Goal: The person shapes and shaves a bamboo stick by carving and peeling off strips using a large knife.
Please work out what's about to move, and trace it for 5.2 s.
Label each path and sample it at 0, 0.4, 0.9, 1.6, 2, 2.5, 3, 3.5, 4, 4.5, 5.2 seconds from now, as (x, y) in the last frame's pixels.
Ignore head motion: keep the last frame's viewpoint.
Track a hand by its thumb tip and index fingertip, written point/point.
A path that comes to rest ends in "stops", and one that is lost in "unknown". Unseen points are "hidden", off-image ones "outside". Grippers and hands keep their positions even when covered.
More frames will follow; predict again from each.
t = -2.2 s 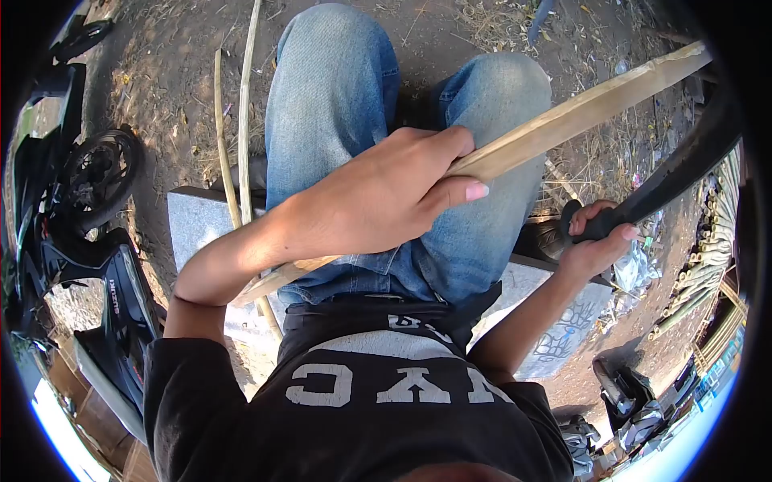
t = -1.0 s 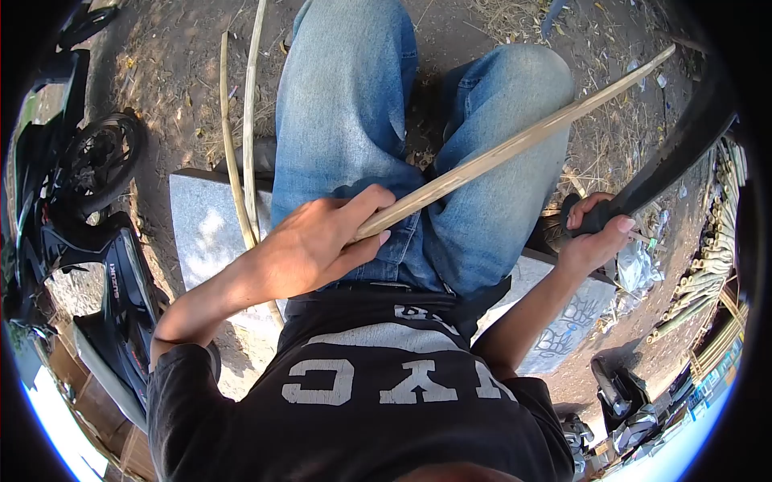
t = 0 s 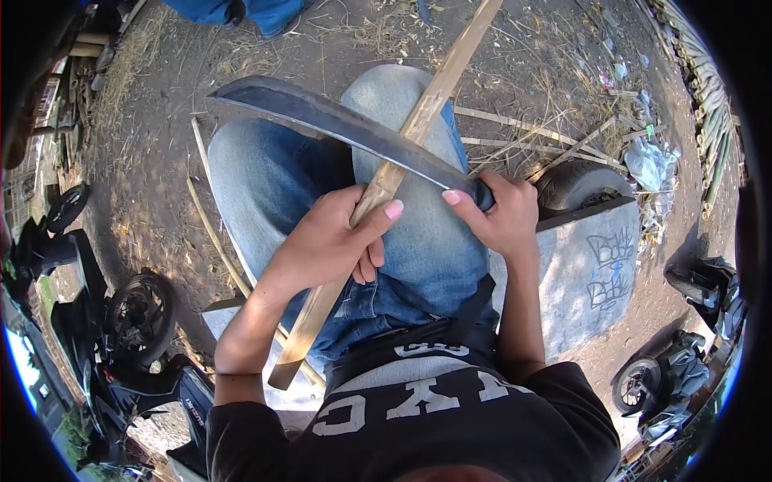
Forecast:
long split bamboo stick: (392, 172) (409, 167) (425, 171) (414, 178) (417, 177) (417, 172) (418, 176) (422, 178) (433, 158) (420, 190) (429, 175)
large machete with black handle: (359, 130) (337, 164) (394, 105) (368, 113) (462, 66) (408, 66) (471, 52) (424, 62) (348, 161) (355, 146) (377, 115)
left hand: (398, 207)/(381, 223) (415, 218)/(420, 207) (423, 215)/(425, 206) (424, 206)/(426, 209) (424, 203)/(422, 218) (418, 204)/(420, 218) (419, 210)/(414, 223) (421, 209)/(416, 220) (429, 205)/(429, 205) (427, 208)/(421, 208) (431, 201)/(422, 207)
right hand: (446, 193)/(480, 193) (434, 213)/(474, 199) (471, 179)/(503, 169) (451, 183)/(493, 172) (490, 126)/(519, 140) (473, 137)/(507, 144) (501, 111)/(528, 127) (479, 131)/(515, 142) (441, 199)/(483, 183) (449, 193)/(490, 178) (468, 165)/(505, 154)

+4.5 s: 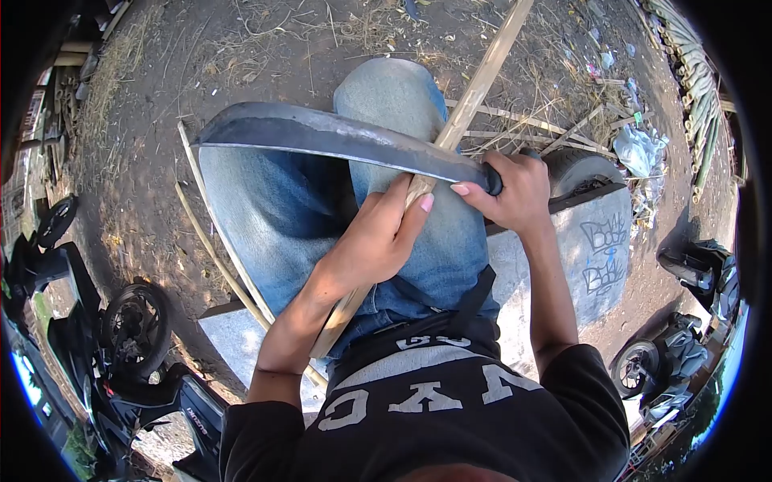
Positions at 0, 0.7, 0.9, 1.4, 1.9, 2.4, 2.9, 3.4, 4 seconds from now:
long split bamboo stick: (422, 183) (431, 167) (425, 167) (424, 162) (416, 165) (316, 138) (309, 133) (317, 131) (326, 138)
large machete with black handle: (352, 141) (373, 108) (512, 41) (439, 53) (461, 51) (466, 153) (514, 136) (489, 164) (487, 186)
left hand: (431, 200)/(424, 200) (434, 194)/(424, 200) (423, 201)/(414, 212) (426, 190)/(427, 202) (422, 194)/(424, 203) (315, 155)/(340, 171) (309, 152)/(332, 164) (318, 149)/(338, 159) (328, 154)/(347, 167)
right hand: (451, 184)/(488, 168) (467, 156)/(502, 145) (530, 94)/(539, 117) (490, 133)/(516, 143) (498, 127)/(521, 142) (502, 230)/(510, 230) (527, 185)/(522, 208) (506, 239)/(507, 258) (517, 260)/(514, 292)

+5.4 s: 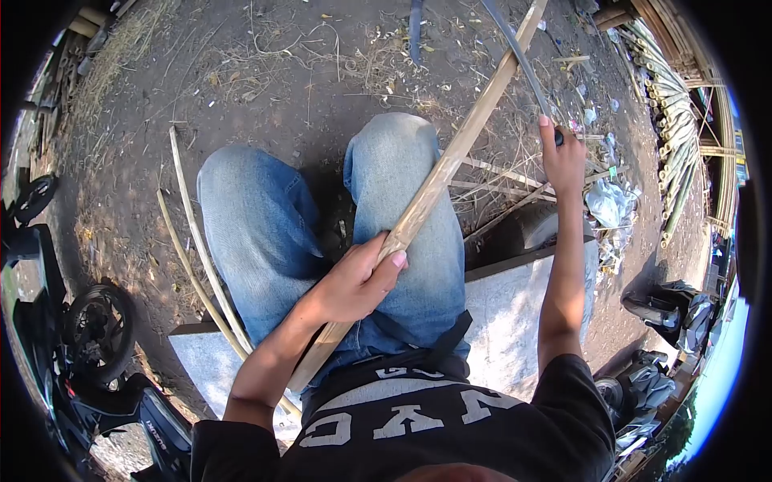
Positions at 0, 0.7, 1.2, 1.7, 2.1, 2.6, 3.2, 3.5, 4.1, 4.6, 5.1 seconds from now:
long split bamboo stick: (429, 195) (423, 206) (424, 200) (419, 207) (422, 206) (418, 208) (428, 198) (416, 229) (423, 211) (443, 215) (434, 217)
large machete with black handle: (519, 54) (376, 180) (462, 98) (386, 163) (419, 121) (407, 131) (355, 213) (375, 200) (575, 108) (370, 223) (517, 98)
left hand: (404, 258)/(398, 270) (409, 252)/(403, 249) (409, 255)/(400, 260) (408, 254)/(400, 256) (405, 259)/(398, 261) (406, 257)/(396, 261) (410, 255)/(411, 234) (412, 254)/(406, 237) (409, 258)/(399, 256) (417, 268)/(405, 249) (409, 268)/(394, 268)
right hand: (537, 125)/(546, 145) (463, 214)/(495, 198) (502, 173)/(527, 189) (466, 212)/(495, 198) (482, 190)/(511, 188) (476, 193)/(505, 193) (444, 241)/(481, 220) (456, 231)/(493, 211) (571, 172)/(573, 185) (449, 264)/(491, 246) (537, 170)/(550, 189)

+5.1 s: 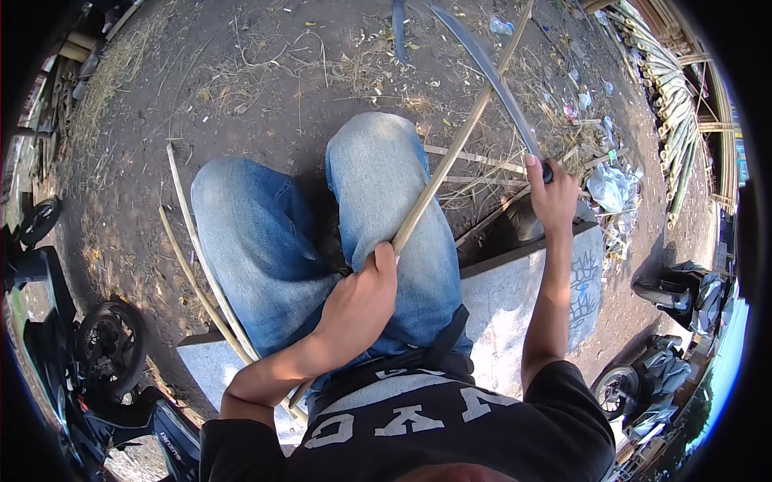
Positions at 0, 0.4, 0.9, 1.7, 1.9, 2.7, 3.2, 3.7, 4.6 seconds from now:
long split bamboo stick: (416, 212) (406, 235) (416, 215) (433, 202) (415, 239) (412, 231) (415, 218) (418, 217) (437, 203)
large machete with black handle: (497, 84) (370, 209) (468, 88) (380, 225) (391, 215) (384, 202) (397, 181) (396, 181) (415, 162)
left hand: (395, 265)/(380, 267) (395, 264)/(381, 262) (394, 270)/(377, 257) (415, 268)/(384, 255) (418, 266)/(388, 250) (411, 275)/(378, 264) (406, 273)/(372, 263) (406, 277)/(367, 275) (413, 288)/(372, 287)
right hand: (524, 156)/(540, 175) (455, 236)/(496, 213) (514, 166)/(537, 184) (458, 245)/(495, 218) (468, 231)/(504, 205) (462, 236)/(500, 219) (475, 220)/(506, 203) (471, 217)/(504, 200) (485, 205)/(513, 193)

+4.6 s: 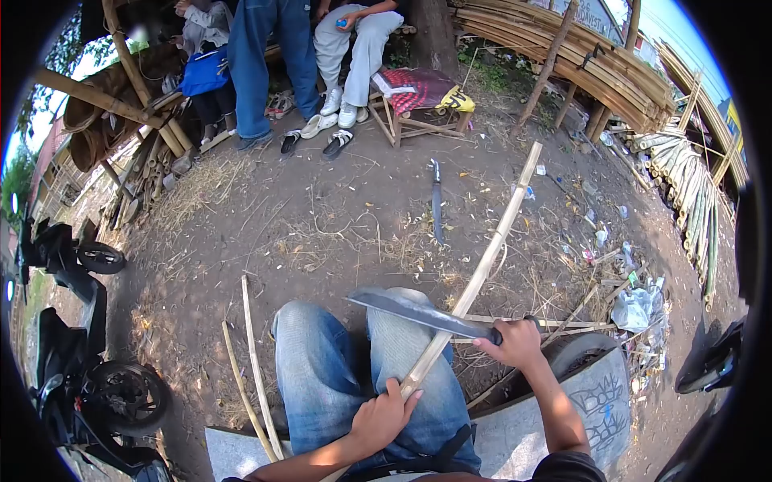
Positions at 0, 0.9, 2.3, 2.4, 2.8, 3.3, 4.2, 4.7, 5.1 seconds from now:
long split bamboo stick: (439, 341) (444, 340) (447, 344) (448, 348) (450, 356) (447, 357) (415, 324) (420, 329) (413, 336)
large machete with black handle: (428, 317) (472, 254) (522, 219) (487, 241) (538, 236) (456, 286) (431, 297) (450, 257) (449, 252)
left hand: (420, 395)/(392, 394) (416, 399)/(391, 399) (419, 399)/(398, 400) (416, 406)/(393, 406) (428, 398)/(405, 399) (394, 430)/(375, 429) (395, 353)/(371, 339) (454, 294)/(444, 309) (430, 315)/(434, 337)
right hand: (474, 342)/(500, 333) (507, 289)/(526, 292) (539, 254)/(556, 266) (513, 277)/(533, 282) (562, 259)/(578, 267) (494, 308)/(520, 304) (475, 333)/(503, 324) (487, 298)/(511, 307) (489, 284)/(514, 286)

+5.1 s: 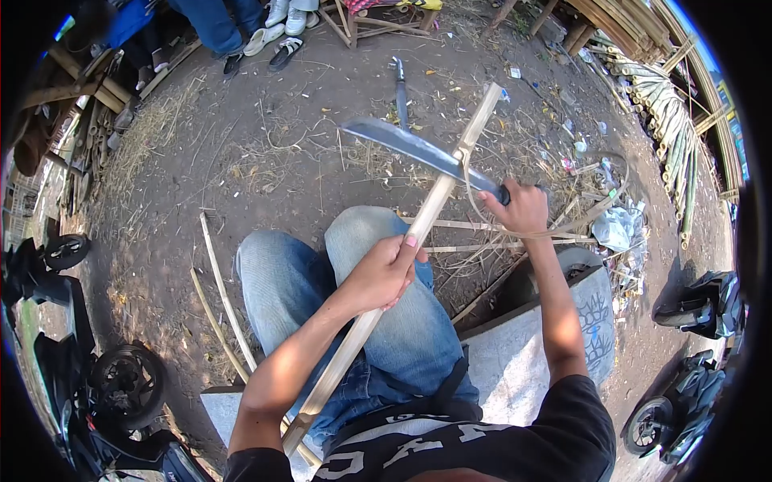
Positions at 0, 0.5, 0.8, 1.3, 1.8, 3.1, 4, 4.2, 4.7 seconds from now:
long split bamboo stick: (396, 265) (384, 267) (385, 265) (384, 267) (385, 267) (391, 285) (392, 288) (401, 276) (400, 281)
large machete with black handle: (428, 154) (423, 142) (408, 161) (424, 130) (390, 184) (394, 200) (447, 136) (445, 141) (460, 118)
left hand: (415, 237)/(421, 263) (397, 237)/(407, 269) (400, 235)/(407, 266) (401, 235)/(406, 264) (403, 232)/(410, 262) (417, 230)/(427, 252) (414, 240)/(426, 259) (424, 241)/(433, 260) (425, 246)/(430, 264)
right hand: (479, 194)/(508, 195) (471, 189)/(499, 199) (461, 201)/(492, 204) (468, 180)/(493, 194) (451, 221)/(481, 216) (459, 212)/(492, 197) (484, 184)/(509, 201) (486, 193)/(508, 197) (495, 169)/(510, 189)

